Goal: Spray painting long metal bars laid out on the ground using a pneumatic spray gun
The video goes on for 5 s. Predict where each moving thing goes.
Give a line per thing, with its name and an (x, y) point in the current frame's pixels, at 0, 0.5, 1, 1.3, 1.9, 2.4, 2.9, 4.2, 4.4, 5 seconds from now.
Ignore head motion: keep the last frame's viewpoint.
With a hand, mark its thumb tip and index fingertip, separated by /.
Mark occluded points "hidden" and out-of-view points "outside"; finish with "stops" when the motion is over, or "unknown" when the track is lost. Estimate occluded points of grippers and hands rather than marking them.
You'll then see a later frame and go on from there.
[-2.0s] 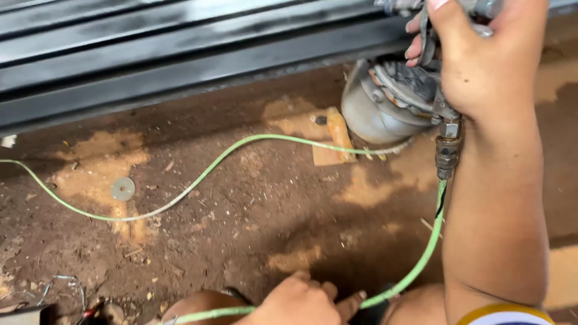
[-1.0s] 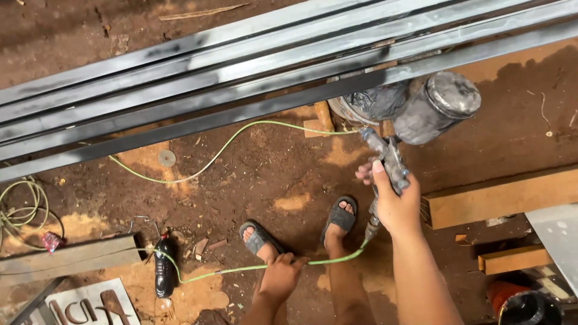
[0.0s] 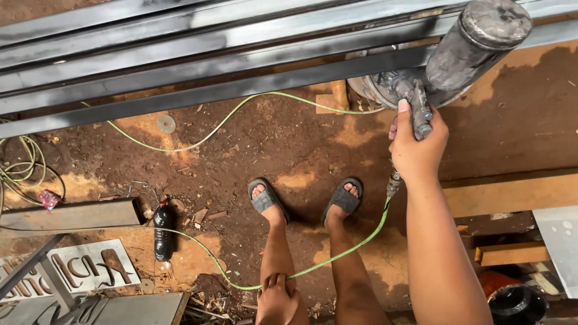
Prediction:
pneumatic spray gun with metal cup: (417, 96) (362, 99) (307, 107) (276, 109) (228, 121) (252, 109) (293, 107) (413, 94) (430, 92) (438, 89)
green air hose: (312, 269) (302, 273) (297, 274) (296, 274) (291, 275) (292, 276) (297, 273) (309, 266) stops
left hand: (294, 291)/(285, 278) (289, 290)/(284, 279) (288, 291)/(283, 279) (288, 292)/(282, 281) (286, 292)/(281, 281) (285, 293)/(281, 282) (290, 292)/(282, 280) (297, 292)/(288, 264) stops
right hand: (405, 102)/(400, 120) (350, 110)/(351, 115) (296, 118)/(299, 122) (268, 122)/(275, 131) (222, 133)/(231, 141) (242, 118)/(246, 126) (284, 113)/(288, 128) (402, 95)/(390, 114) (420, 91)/(406, 109) (426, 87)/(417, 94)

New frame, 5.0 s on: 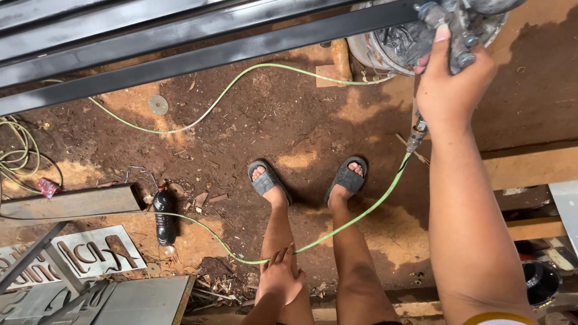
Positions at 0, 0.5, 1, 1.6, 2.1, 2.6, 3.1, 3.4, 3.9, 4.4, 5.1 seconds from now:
pneumatic spray gun with metal cup: (458, 31) (379, 38) (315, 46) (258, 55) (247, 51) (296, 40) (350, 27) (386, 22) (454, 11) outside (430, 29)
green air hose: (312, 244) (307, 248) (303, 250) (296, 250) (295, 249) (299, 248) (301, 246) (304, 243) (310, 237) (311, 237) (309, 248)
left hand: (302, 272)/(291, 244) (299, 271)/(289, 247) (295, 273)/(286, 250) (289, 272)/(281, 251) (289, 271)/(281, 251) (291, 270)/(283, 250) (291, 268)/(285, 249) (296, 268)/(287, 244) (298, 267)/(288, 236) (297, 265)/(288, 237) (296, 266)/(291, 248)
right hand: (443, 28)/(431, 41) (366, 40)/(362, 53) (301, 51)/(305, 66) (247, 60)/(255, 74) (235, 59)/(246, 77) (284, 45)/(294, 61) (336, 32)/(343, 41) (374, 25)/(371, 49) (438, 14)/(428, 37) (494, 6)/(479, 31) (416, 38)/(410, 59)

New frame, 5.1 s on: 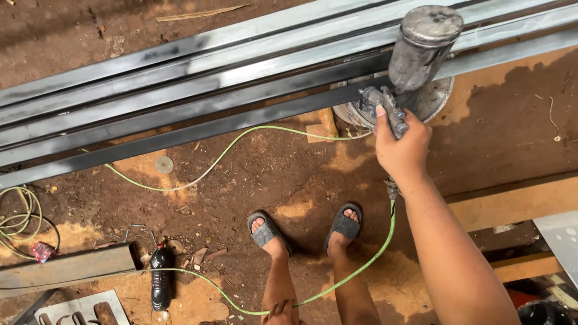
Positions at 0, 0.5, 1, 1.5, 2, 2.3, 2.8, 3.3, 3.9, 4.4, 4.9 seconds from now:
pneumatic spray gun with metal cup: (390, 105) (339, 111) (292, 125) (273, 138) (340, 120) (393, 101) (450, 95) (458, 97) (437, 119) (553, 119) (529, 104)
green air hose: (312, 299) (310, 300) (307, 303) (307, 301) (313, 301) (314, 296) (320, 288) (322, 292) (311, 292) (316, 301) (323, 316)
left hand: (301, 320)/(294, 301) (298, 321)/(293, 304) (298, 323)/(292, 306) (298, 322)/(293, 305) (302, 321)/(296, 305) (306, 321)/(295, 302) (311, 318)/(297, 297) (305, 318)/(301, 294) (282, 306)/(279, 300) unknown
right hand: (380, 111)/(380, 125) (329, 119)/(332, 127) (283, 132)/(292, 142) (267, 149)/(271, 147) (330, 127)/(333, 126) (382, 106)/(380, 116) (438, 97)/(431, 114) (443, 101)/(435, 111) (425, 129)/(419, 127) (503, 142)/(518, 141) (519, 112)/(508, 113)

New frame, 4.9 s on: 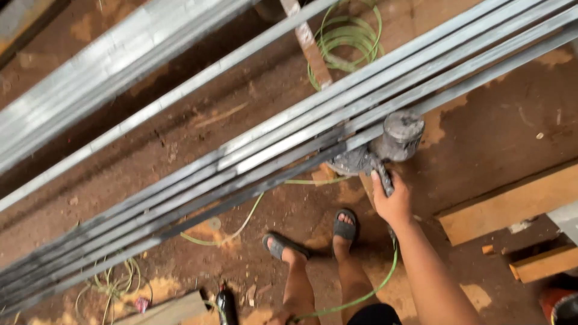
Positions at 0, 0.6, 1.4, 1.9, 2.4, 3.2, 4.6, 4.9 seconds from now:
pneumatic spray gun with metal cup: (382, 167) (350, 167) (303, 186) (275, 198) (251, 207) (306, 184) (324, 155) (299, 166)
green air hose: (325, 311) (321, 323) outside outside outside (312, 321) (303, 289) (303, 289)
left hand: (302, 316)/(296, 319) outside outside outside outside outside (354, 323)/(341, 322) (339, 316)/(331, 308)
right hand: (373, 174)/(378, 171) (342, 173)/(346, 173) (296, 192)/(302, 192) (271, 204)/(278, 206) (248, 213)/(254, 215) (299, 189)/(305, 192) (318, 159)/(324, 160) (295, 172)/(299, 176)

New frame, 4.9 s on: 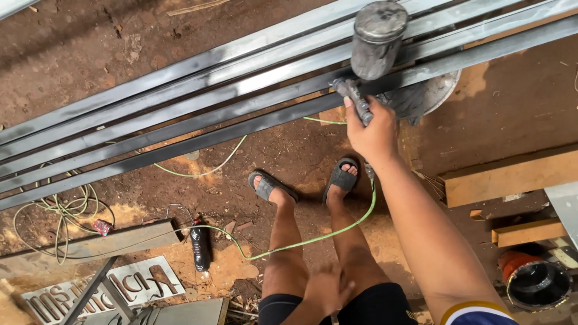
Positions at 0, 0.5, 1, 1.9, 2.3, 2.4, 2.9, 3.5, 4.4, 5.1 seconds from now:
pneumatic spray gun with metal cup: (356, 95) (292, 113) (259, 120) (296, 114) (343, 104) (357, 100) (424, 81) (430, 78) (336, 101) (283, 116)
green air hose: (303, 243) (304, 238) (307, 241) (308, 245) (322, 242) (326, 241) (325, 242) (319, 243) (307, 251) (304, 252)
left hand: (350, 280)/(339, 269) (301, 263)/(294, 243) (301, 253)/(300, 241) (297, 251)/(296, 250) (312, 249)/(309, 250) (314, 249)/(311, 248) (308, 256)/(305, 250) (306, 267)/(297, 244) (298, 268)/(293, 249) (295, 270)/(290, 251)
right hand: (348, 102)/(350, 110) (286, 120)/(297, 128) (253, 127)/(263, 133) (290, 120)/(296, 125) (336, 109)/(341, 114) (348, 107)/(353, 113) (415, 86)/(414, 89) (420, 81)/(420, 95) (330, 110)/(337, 116) (276, 124)/(286, 128)

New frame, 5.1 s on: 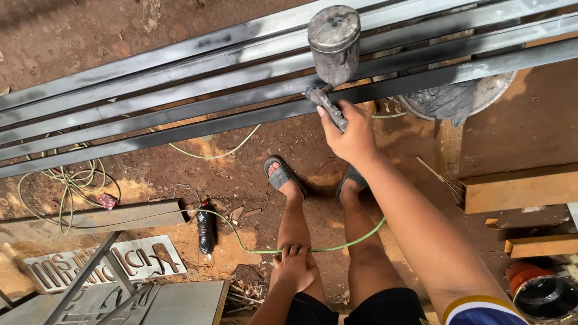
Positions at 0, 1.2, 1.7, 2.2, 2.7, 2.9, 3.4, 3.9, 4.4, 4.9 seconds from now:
pneumatic spray gun with metal cup: (329, 104) (333, 110) (392, 98) (448, 84) (501, 79) (518, 71) (500, 72) (463, 74) (425, 80) (386, 87)
green air hose: (323, 249) (323, 250) (331, 248) (335, 244) (338, 242) (344, 241) (344, 243) (337, 244) (331, 247) (324, 249)
left hand: (314, 267)/(308, 246) (314, 266)/(307, 246) (317, 264)/(310, 244) (319, 264)/(314, 244) (321, 262)/(314, 243) (327, 263)/(329, 242) (327, 264)/(328, 242) (324, 264)/(322, 241) (319, 266)/(313, 240) (315, 267)/(310, 243)
right hand: (321, 111)/(329, 117) (328, 120)/(333, 120) (380, 103)/(385, 109) (437, 88)/(437, 94) (488, 80)/(482, 91) (503, 75)/(502, 77) (489, 73)/(490, 77) (451, 76)/(452, 84) (415, 84)/(421, 96) (378, 93)/(385, 104)

